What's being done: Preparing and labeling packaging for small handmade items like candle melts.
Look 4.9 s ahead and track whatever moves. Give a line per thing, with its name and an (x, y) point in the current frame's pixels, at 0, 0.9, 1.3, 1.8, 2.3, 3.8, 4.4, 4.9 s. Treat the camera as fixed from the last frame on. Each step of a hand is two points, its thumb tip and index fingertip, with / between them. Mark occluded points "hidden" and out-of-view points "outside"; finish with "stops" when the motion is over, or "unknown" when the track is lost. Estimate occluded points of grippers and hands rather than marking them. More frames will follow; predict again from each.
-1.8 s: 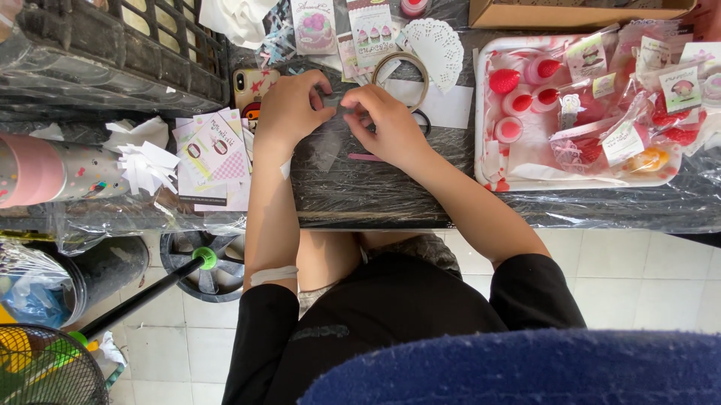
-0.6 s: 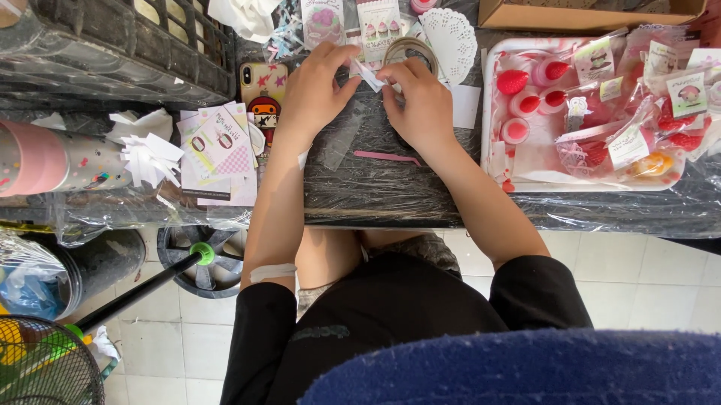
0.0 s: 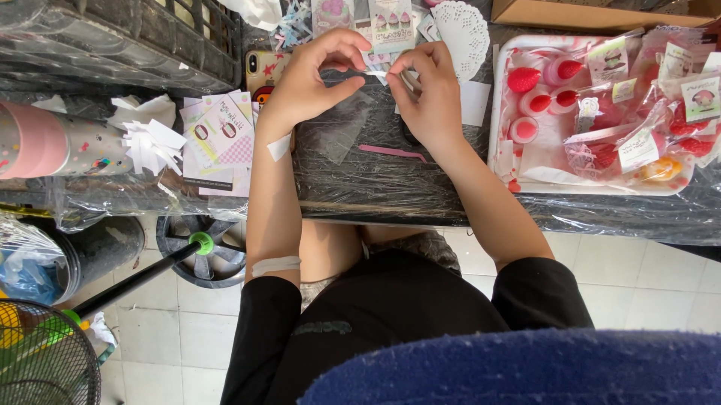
roll of white double-sided tape: (410, 77) (402, 87) (406, 88) (426, 89) (407, 85) hidden hidden hidden
small clear plastic bag: (342, 127) (342, 127) (342, 127) (339, 121) (353, 110) (355, 110) hidden hidden
left hand: (363, 79)/(366, 49) (357, 73)/(362, 45) (328, 82)/(325, 70) (337, 94)/(327, 68) (353, 64)/(358, 53) (367, 71)/(370, 58) (369, 72)/(370, 62) (369, 67)/(366, 63)
right hand: (390, 77)/(397, 69) (374, 93)/(382, 83) (377, 85)/(385, 82) (379, 91)/(389, 91) (380, 85)/(390, 82) (390, 76)/(399, 77) stops

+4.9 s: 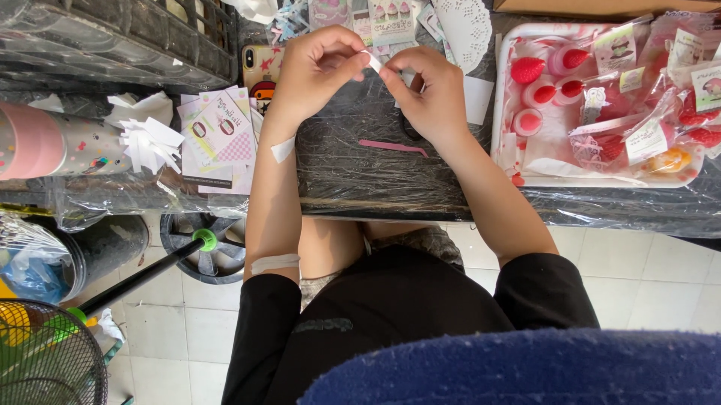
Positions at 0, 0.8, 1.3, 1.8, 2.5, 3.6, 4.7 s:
roll of white double-sided tape: hidden (403, 69) (403, 72) (405, 70) (407, 71) (407, 75) (384, 52)
small clear plastic bag: hidden hidden hidden (328, 78) (317, 66) (342, 77) (310, 53)
left hand: (366, 58)/(363, 54) (356, 48)/(352, 43) (354, 51)/(351, 45) (354, 49)/(350, 44) (346, 43)/(342, 37) (345, 47)/(335, 18) (337, 39)/(332, 38)
right hand: (385, 72)/(392, 71) (387, 70)/(390, 47) (381, 74)/(382, 63) (381, 75)/(386, 53) (386, 71)/(385, 52) (381, 79)/(386, 74) (427, 148)/(435, 116)

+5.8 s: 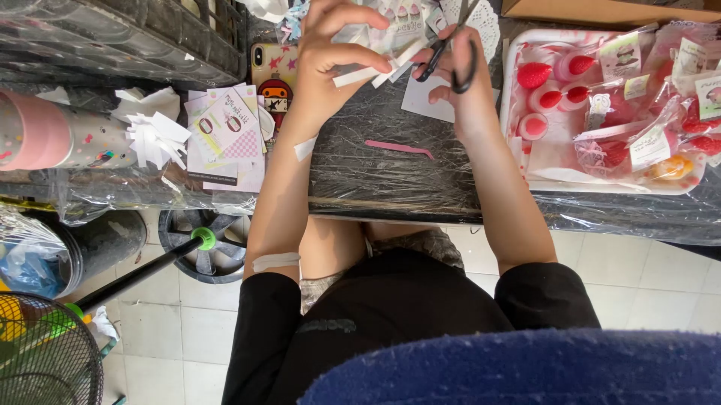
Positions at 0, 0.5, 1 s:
roll of white double-sided tape: (406, 58) (427, 37) (454, 16)
black-handled scissors: (453, 47) (465, 43) (491, 39)
left hand: (388, 71)/(385, 66) (391, 68)/(393, 51) (306, 19)/(407, 47)
right hand: (463, 34)/(442, 36) (426, 57)/(443, 29) (441, 50)/(480, 11)

